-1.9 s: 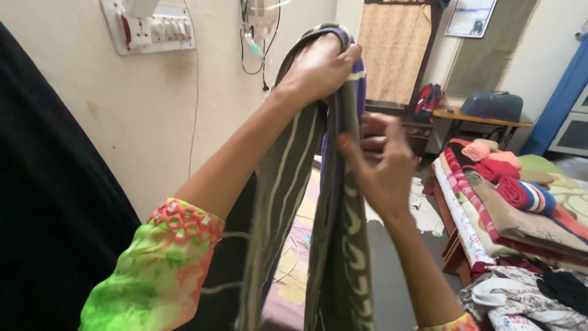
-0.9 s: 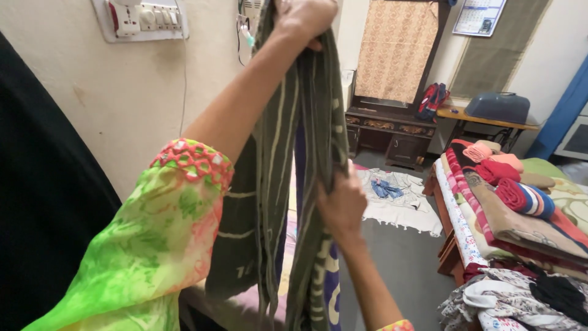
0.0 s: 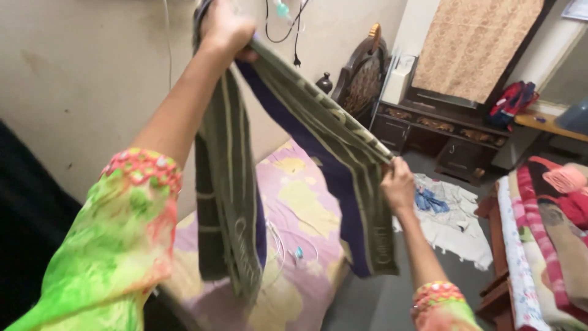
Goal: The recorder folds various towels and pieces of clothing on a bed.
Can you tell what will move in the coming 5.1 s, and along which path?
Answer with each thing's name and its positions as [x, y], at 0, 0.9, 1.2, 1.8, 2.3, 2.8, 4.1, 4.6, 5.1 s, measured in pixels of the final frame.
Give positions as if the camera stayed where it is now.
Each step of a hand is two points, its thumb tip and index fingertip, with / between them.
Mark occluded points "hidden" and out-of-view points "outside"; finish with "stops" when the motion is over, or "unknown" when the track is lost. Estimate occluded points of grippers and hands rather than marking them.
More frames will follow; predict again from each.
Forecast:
green and purple Wimbledon towel: [262, 129] [261, 156] [251, 170] [250, 237] [245, 247] [248, 247] [317, 165] [355, 130] [369, 139]
left hand: [250, 19]/[247, 27] [276, 104]/[266, 124] [244, 111]/[239, 129] [240, 211]/[245, 203] [297, 213]/[295, 213] [296, 213]/[295, 218] [333, 147]/[330, 149] [360, 135]/[356, 129] [367, 149]/[363, 147]
right hand: [389, 167]/[389, 166] [275, 117]/[271, 119] [296, 161]/[288, 159] [322, 194]/[324, 194] [317, 208]/[320, 210] [310, 213]/[311, 215] [358, 122]/[352, 123] [408, 84]/[409, 87] [418, 88]/[420, 94]

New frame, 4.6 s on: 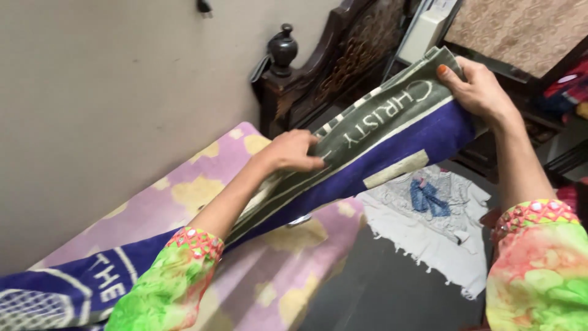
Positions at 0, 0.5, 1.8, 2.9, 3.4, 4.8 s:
green and purple Wimbledon towel: [285, 188] [324, 189] [394, 92] [320, 155] [306, 173] [325, 171]
left hand: [316, 167]/[316, 148] [335, 177]/[331, 168] [452, 9]/[458, 1] [353, 101]/[380, 83] [340, 128]/[360, 104] [363, 118]/[356, 108]
right hand: [436, 70]/[438, 73] [460, 74]/[461, 85] outside [449, 111]/[441, 91] [391, 132]/[394, 125] [407, 69]/[408, 67]

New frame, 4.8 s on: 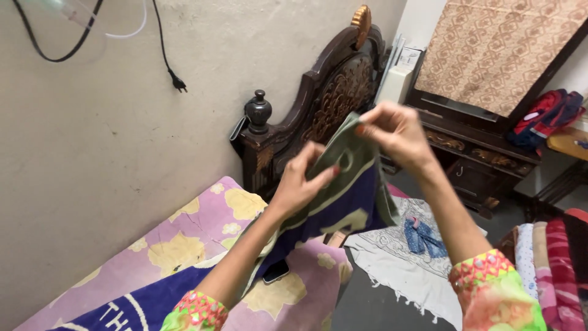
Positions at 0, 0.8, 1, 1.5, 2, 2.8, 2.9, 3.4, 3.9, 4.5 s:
green and purple Wimbledon towel: [294, 225] [238, 213] [208, 201] [126, 239] [129, 303] [140, 294] [139, 295] [148, 295] [148, 298] [155, 278]
left hand: [329, 172]/[322, 162] [199, 222]/[198, 220] [121, 192]/[115, 192] outside/[54, 311] [157, 312]/[156, 304] [231, 291]/[225, 267] [237, 323]/[232, 290] [227, 328]/[233, 316] outside/[229, 322] [185, 245]/[182, 246]
right hand: [362, 127]/[362, 125] [367, 43]/[376, 47] [335, 58]/[343, 59] [301, 189]/[298, 188] [285, 228]/[287, 233] [272, 249]/[288, 237] [280, 267]/[295, 248] [286, 292]/[282, 282] [295, 300]/[290, 290] [248, 207]/[253, 207]

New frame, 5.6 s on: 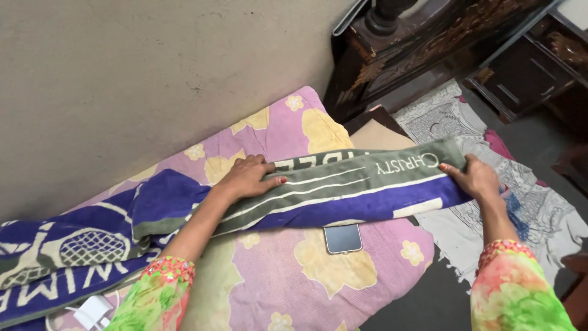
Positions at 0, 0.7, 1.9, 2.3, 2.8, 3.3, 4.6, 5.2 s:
green and purple Wimbledon towel: [230, 207] [219, 204] [124, 225] [95, 243] [83, 298] [66, 303] [206, 231] [247, 198]
left hand: [283, 184]/[275, 172] [279, 173]/[272, 165] outside outside outside [163, 252]/[169, 239] [312, 163]/[303, 155] [351, 126]/[346, 122]
right hand: [439, 167]/[462, 163] [425, 124]/[446, 106] [212, 226]/[227, 220] [175, 231]/[185, 235] [136, 314]/[135, 319] [188, 277]/[189, 269] [400, 160]/[406, 172] [440, 139]/[433, 136]

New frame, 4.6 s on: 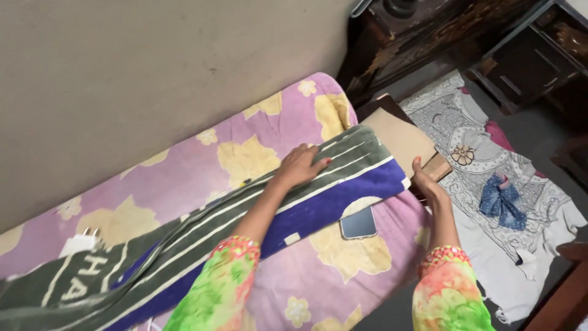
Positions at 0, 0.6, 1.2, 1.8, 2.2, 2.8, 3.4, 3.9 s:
green and purple Wimbledon towel: [216, 234] [255, 202] [235, 212] [196, 235] [156, 254] [86, 315] outside outside
left hand: [328, 161]/[316, 152] [370, 122]/[363, 118] [352, 133]/[343, 127] [222, 203]/[216, 190] [158, 235]/[159, 225] outside outside outside
right hand: [416, 157]/[420, 169] [463, 136]/[455, 133] [415, 165]/[414, 162] [345, 197]/[359, 187] [230, 250]/[228, 251] [195, 314]/[215, 305] outside outside

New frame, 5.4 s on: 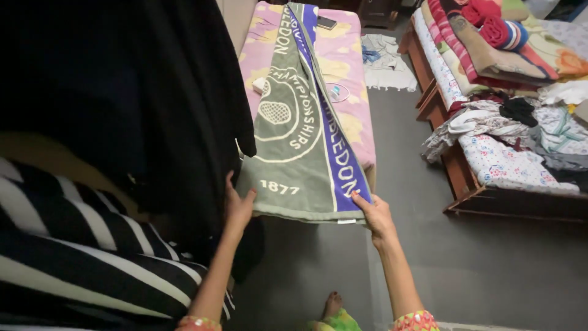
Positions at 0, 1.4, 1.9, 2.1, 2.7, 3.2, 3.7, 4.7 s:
green and purple Wimbledon towel: [299, 124] [297, 116] [307, 121] [309, 121] [307, 120] [286, 111] [284, 114] [282, 131]
left hand: [255, 191]/[234, 176] [329, 218]/[329, 208] [279, 211]/[292, 219] [292, 201]/[295, 201] [255, 184]/[245, 174] [272, 197]/[267, 180] [257, 216]/[264, 204] [257, 202]/[255, 196]
right hand: [351, 194]/[351, 195] [332, 205]/[330, 202] [376, 191]/[366, 198] [391, 190]/[381, 196] [370, 198]/[370, 196] [280, 205]/[290, 195] [263, 219]/[262, 205] [306, 232]/[306, 202]

